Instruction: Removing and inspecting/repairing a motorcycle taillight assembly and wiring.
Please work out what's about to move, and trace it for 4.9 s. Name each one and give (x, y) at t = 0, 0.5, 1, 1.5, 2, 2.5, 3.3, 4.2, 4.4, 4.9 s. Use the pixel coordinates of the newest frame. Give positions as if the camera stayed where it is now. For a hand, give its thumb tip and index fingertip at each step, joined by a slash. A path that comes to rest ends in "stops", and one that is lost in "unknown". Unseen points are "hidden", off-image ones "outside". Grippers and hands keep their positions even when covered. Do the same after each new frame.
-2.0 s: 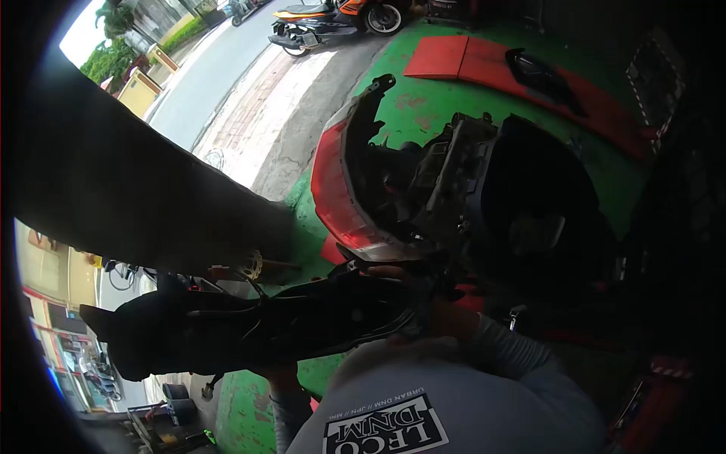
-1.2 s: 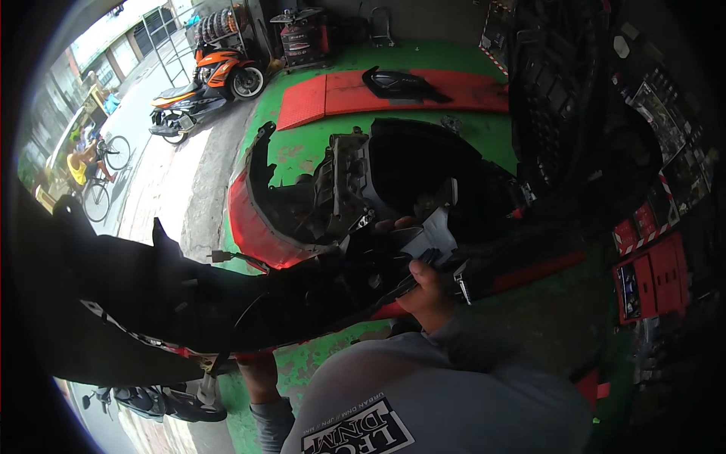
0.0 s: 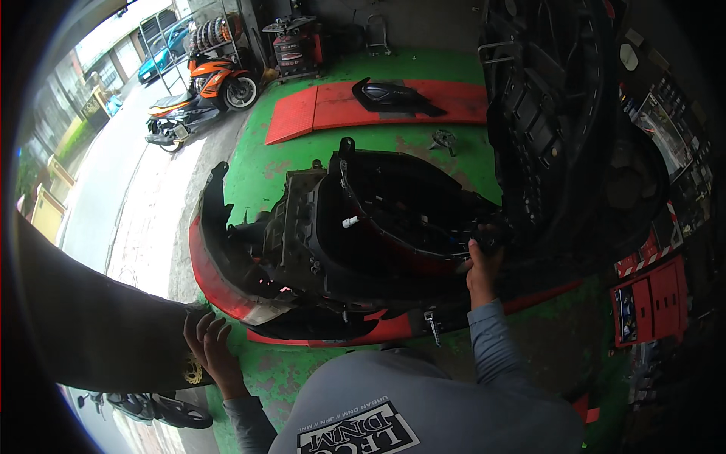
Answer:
glossy red taillight assembly with black housing: (386, 236) (388, 251) (394, 253) (396, 254) (395, 239) stops
dusty faded red taillight assembly: (211, 267) (211, 267) (211, 267) (211, 267) (211, 267) (211, 267) (211, 267) (209, 258) (209, 261) (193, 262)
left hand: (205, 334)/(190, 314) (209, 334)/(191, 315) (217, 330)/(199, 312) (219, 334)/(200, 318) (217, 337)/(203, 323) (217, 322)/(211, 316) (207, 291)/(213, 285) (212, 287)/(217, 279) (214, 286)/(217, 279) (207, 272)/(196, 246)
right hand: (471, 243)/(488, 227) (467, 235)/(479, 215) (469, 232)/(478, 214) (471, 238)/(482, 216) (474, 250)/(504, 224) (429, 277)/(445, 253) (242, 273)/(247, 264) (238, 268)/(252, 264) (240, 269)/(252, 263) (241, 270)/(246, 266)

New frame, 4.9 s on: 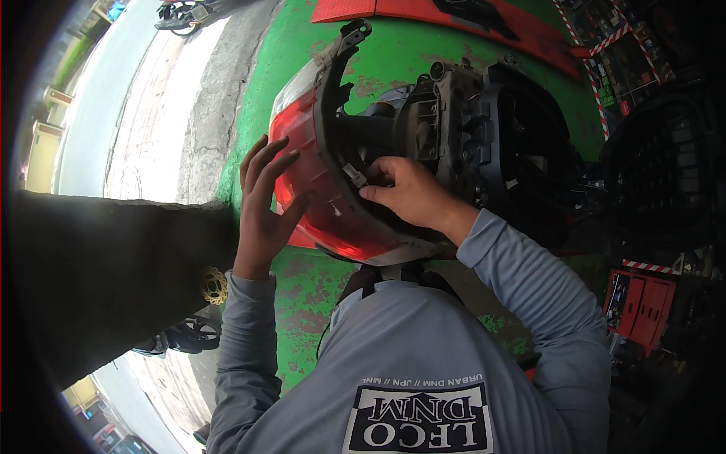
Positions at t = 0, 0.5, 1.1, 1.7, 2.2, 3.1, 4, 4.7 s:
dusty faded red taillight assembly: (309, 176) (309, 176) (309, 176) (309, 176) (309, 176) (323, 176) (306, 186) (311, 188)
wiring harness with plastic connectors: (363, 182) (361, 182) (359, 183) (363, 192) (359, 193) (367, 189) (388, 208) (407, 202)
left hand: (307, 195)/(295, 154) (348, 184)/(363, 172) (348, 183)/(360, 175) (345, 185)/(353, 177) (338, 179)/(351, 168) (331, 182)/(309, 141) (323, 252)/(345, 228) (324, 249)/(345, 225)
right hand: (363, 191)/(364, 182) (358, 192)/(356, 185) (359, 188)/(355, 183) (367, 197)/(365, 192) (365, 209)/(364, 191) (391, 216)/(387, 200) (406, 231)/(408, 223) (440, 218)/(442, 208)

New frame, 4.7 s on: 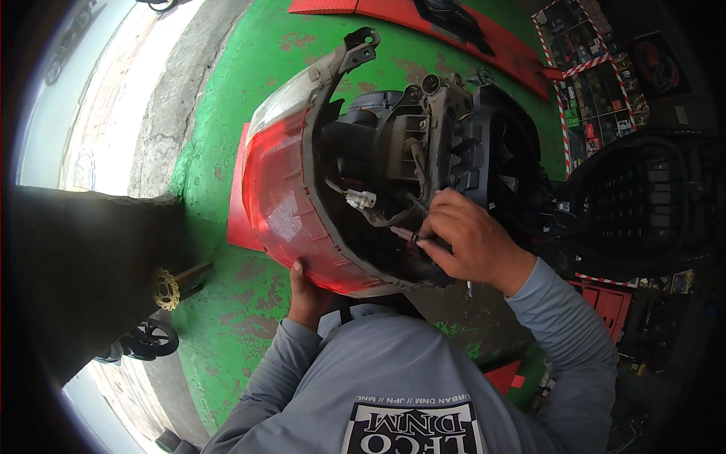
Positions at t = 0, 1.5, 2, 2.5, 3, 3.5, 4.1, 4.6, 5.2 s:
dusty faded red taillight assembly: (286, 199) (301, 192) (334, 181) (334, 162) (317, 165) (298, 175) (200, 199) (192, 267) (192, 335)
wiring harness with plastic connectors: (395, 225) (435, 215) (431, 210) (407, 198) (421, 196) (411, 195) (388, 185) hidden hidden
left hand: (295, 265)/(315, 238) (304, 250)/(319, 226) (330, 232)/(289, 211) (367, 199)/(277, 154) (345, 187)/(265, 152) (305, 187)/(246, 162) (189, 226)/(181, 205) (186, 280)/(178, 285) (195, 347)/(179, 359)
right hand: (428, 244)/(432, 234) (455, 240)/(457, 231) (449, 238)/(457, 223) (434, 229)/(442, 214) (451, 229)/(454, 216) (454, 237)/(455, 220) (509, 254)/(517, 232) (512, 287)/(526, 263) (462, 323)/(474, 303)

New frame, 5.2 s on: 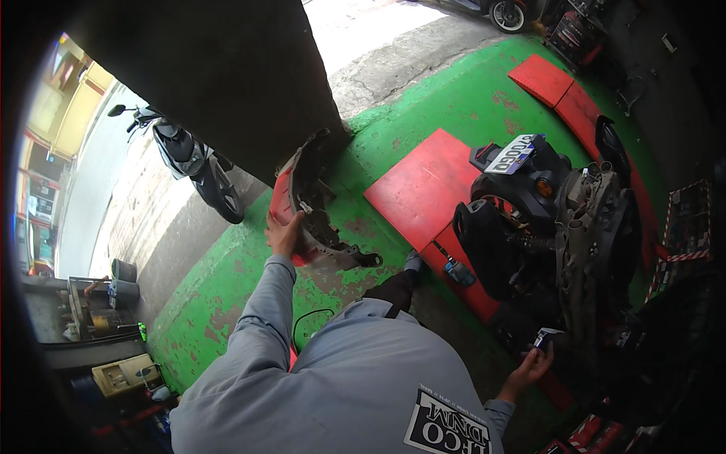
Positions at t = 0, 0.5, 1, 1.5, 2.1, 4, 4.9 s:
dusty faded red taillight assembly: (301, 210) (273, 193) (323, 189) (346, 183) (205, 229) (166, 242) (189, 229)
left hand: (301, 215)/(266, 214) (277, 214)/(263, 167) (308, 198)/(334, 158) (326, 187)/(337, 141) (190, 241)/(183, 229) (175, 326)/(184, 335) (184, 343)/(189, 348)
right hand: (536, 352)/(550, 343) (428, 406)/(442, 412) (390, 384)/(408, 386) (332, 417)/(345, 418) (424, 401)/(437, 402) (165, 234)/(173, 234) (188, 216)/(192, 224)

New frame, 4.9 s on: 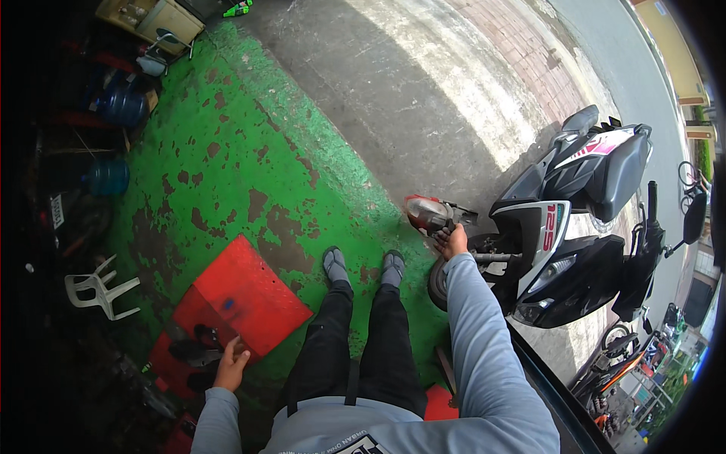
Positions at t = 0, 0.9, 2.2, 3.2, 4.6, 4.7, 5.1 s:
dusty faded red taillight assembly: (433, 216) (427, 214) hidden hidden (432, 269) stops
left hand: (247, 354)/(238, 338) (282, 398)/(272, 387) (356, 447)/(354, 444) outside outside outside outside
right hand: (456, 223)/(441, 227) (424, 272)/(422, 276) (284, 349)/(288, 341) outside outside outside outside

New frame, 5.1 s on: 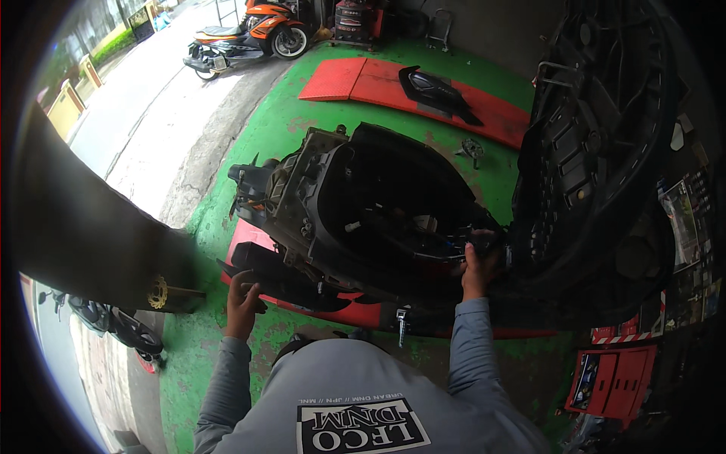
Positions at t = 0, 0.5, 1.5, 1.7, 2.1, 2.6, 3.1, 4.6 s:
glossy red taillight assembly with black housing: (395, 241) (399, 225) (165, 191) (197, 195) (216, 204) (224, 199) (225, 189) (222, 159)
left hand: (256, 287)/(251, 274) (266, 281)/(265, 270) (172, 211)/(192, 200) (180, 196)/(200, 190) (193, 198)/(212, 196) (203, 192)/(218, 194) (209, 187)/(228, 187) (252, 155)/(263, 137)
right hand: (469, 247)/(480, 234) (473, 277)/(516, 259) (252, 242)/(276, 212) (285, 190)/(305, 172) (253, 206)/(269, 187) (260, 186)/(271, 186) (270, 189)/(277, 190) (255, 168)/(262, 160)

